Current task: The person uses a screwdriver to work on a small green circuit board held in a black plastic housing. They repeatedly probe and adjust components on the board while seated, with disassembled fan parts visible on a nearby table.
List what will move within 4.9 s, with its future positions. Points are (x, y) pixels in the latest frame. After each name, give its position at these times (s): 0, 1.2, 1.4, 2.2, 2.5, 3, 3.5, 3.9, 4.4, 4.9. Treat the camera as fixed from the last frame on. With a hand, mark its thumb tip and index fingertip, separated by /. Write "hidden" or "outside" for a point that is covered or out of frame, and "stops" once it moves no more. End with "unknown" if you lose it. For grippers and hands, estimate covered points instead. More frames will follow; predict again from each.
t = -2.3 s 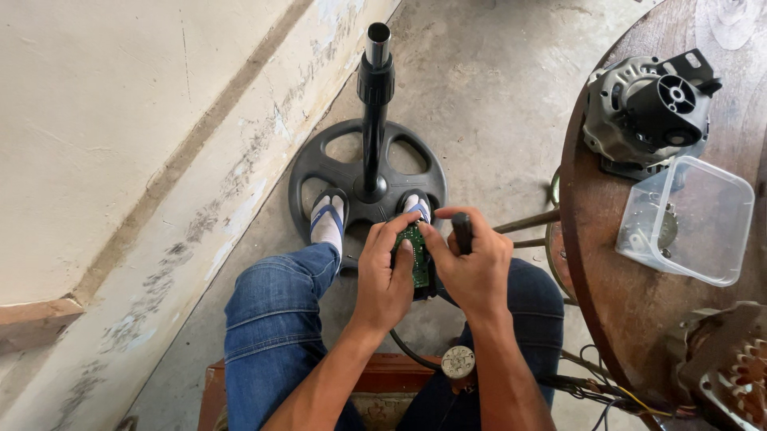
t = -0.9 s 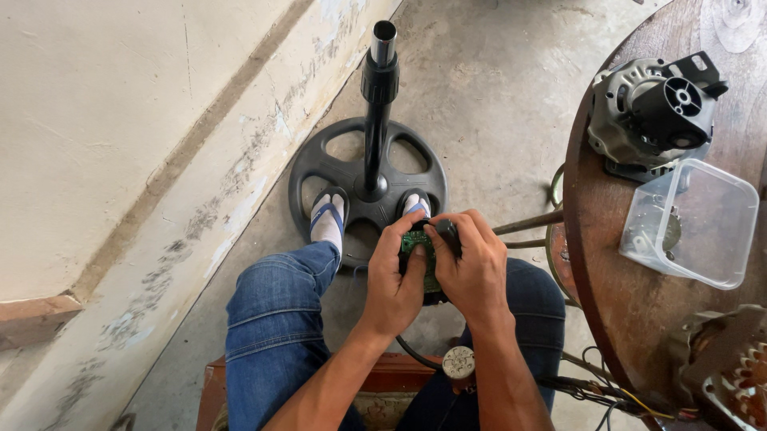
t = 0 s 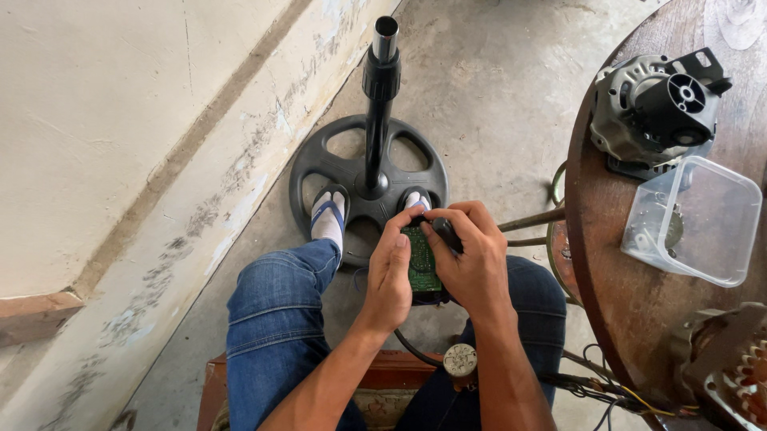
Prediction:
black housing with green circuit board: (423, 260) (433, 264) (438, 267) (436, 263) (434, 260) (382, 233) (360, 228) (368, 230) (393, 233) (403, 229)
black-handled screwdriver: (445, 232) (560, 241) (609, 250) (694, 260) (608, 283) (454, 247) (423, 273) (435, 258) (435, 245) (441, 241)
left hand: (401, 236)/(424, 212) (414, 245)/(433, 214) (419, 248)/(437, 218) (419, 246)/(435, 214) (426, 244)/(433, 212) (361, 204)/(367, 181) (342, 205)/(357, 183) (362, 207)/(347, 178) (374, 234)/(378, 186) (395, 235)/(384, 184)
right hand: (427, 226)/(432, 212) (539, 202)/(549, 201) (594, 205)/(603, 207) (665, 233)/(715, 230) (586, 237)/(609, 227) (428, 240)/(429, 232) (392, 310)/(391, 255) (427, 273)/(419, 234) (403, 252)/(415, 235) (416, 245)/(422, 245)

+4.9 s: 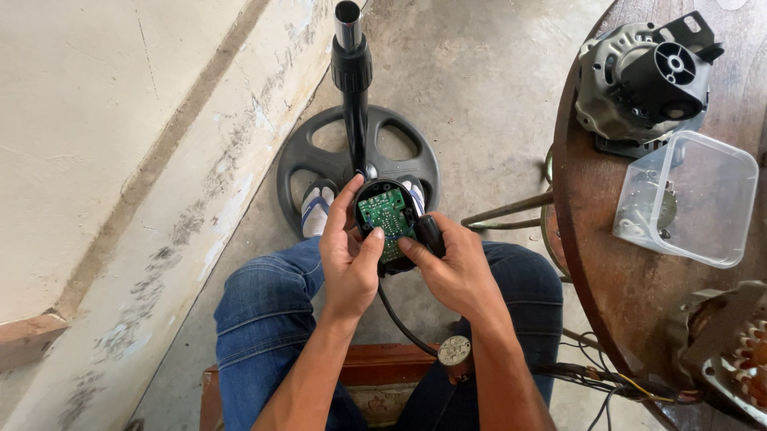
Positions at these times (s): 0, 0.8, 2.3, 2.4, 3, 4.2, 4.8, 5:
black housing with green circuit board: (387, 225) (402, 212) (477, 168) (469, 173) (453, 185) (463, 183) (454, 187) (452, 189)
black-handled screwdriver: (428, 235) (445, 230) (514, 201) (508, 205) (495, 214) (500, 213) (492, 215) (489, 216)
small round metal motor: (455, 353) (455, 353) (469, 349) (469, 351) (461, 350) (467, 338) (466, 341) (463, 331)
left hand: (379, 232)/(363, 179) (391, 230)/(390, 195) (466, 373)/(465, 330) (464, 363)/(467, 325) (452, 321)/(458, 327) (456, 346)/(466, 315) (463, 342)/(462, 328) (449, 322)/(459, 318)
right hand: (402, 241)/(409, 239) (414, 231)/(421, 237) (482, 194)/(481, 204) (473, 197)/(475, 208) (460, 209)/(465, 220) (469, 205)/(469, 213) (459, 210)/(461, 216) (455, 209)/(459, 217)

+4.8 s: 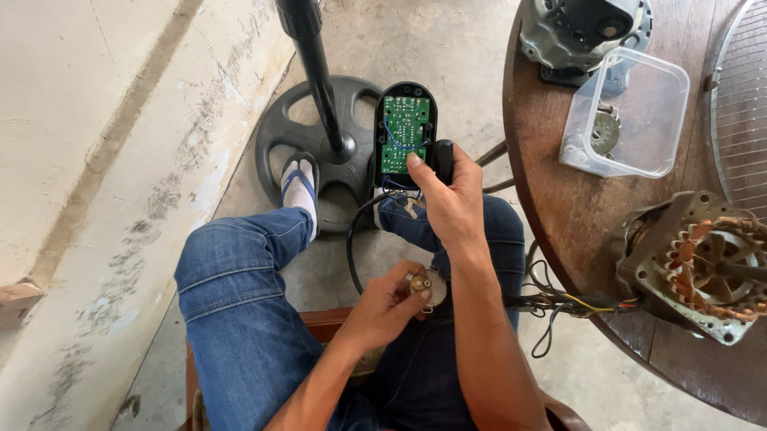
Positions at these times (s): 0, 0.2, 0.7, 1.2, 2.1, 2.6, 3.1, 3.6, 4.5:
black housing with green circuit board: (405, 135) (404, 138) (386, 148) (366, 162) (339, 191) (339, 190) (343, 188) (343, 188) (357, 205)
black-handled screwdriver: (443, 160) (441, 163) (425, 168) (408, 178) (383, 199) (381, 198) (384, 197) (386, 197) (409, 170)
left hand: (428, 291)/(429, 280) (417, 276)/(428, 273) (414, 271)/(428, 258) (341, 191)/(319, 160) (335, 171)/(339, 164) (336, 171)/(340, 168) (342, 177)/(342, 165) (342, 177)/(342, 163) (356, 192)/(359, 180)
right hand: (411, 157)/(415, 164) (408, 156)/(413, 166) (395, 166)/(401, 173) (378, 182)/(383, 183) (362, 208)/(361, 204) (358, 202)/(361, 204) (361, 199)/(361, 201) (362, 197)/(364, 199) (395, 169)/(395, 156)

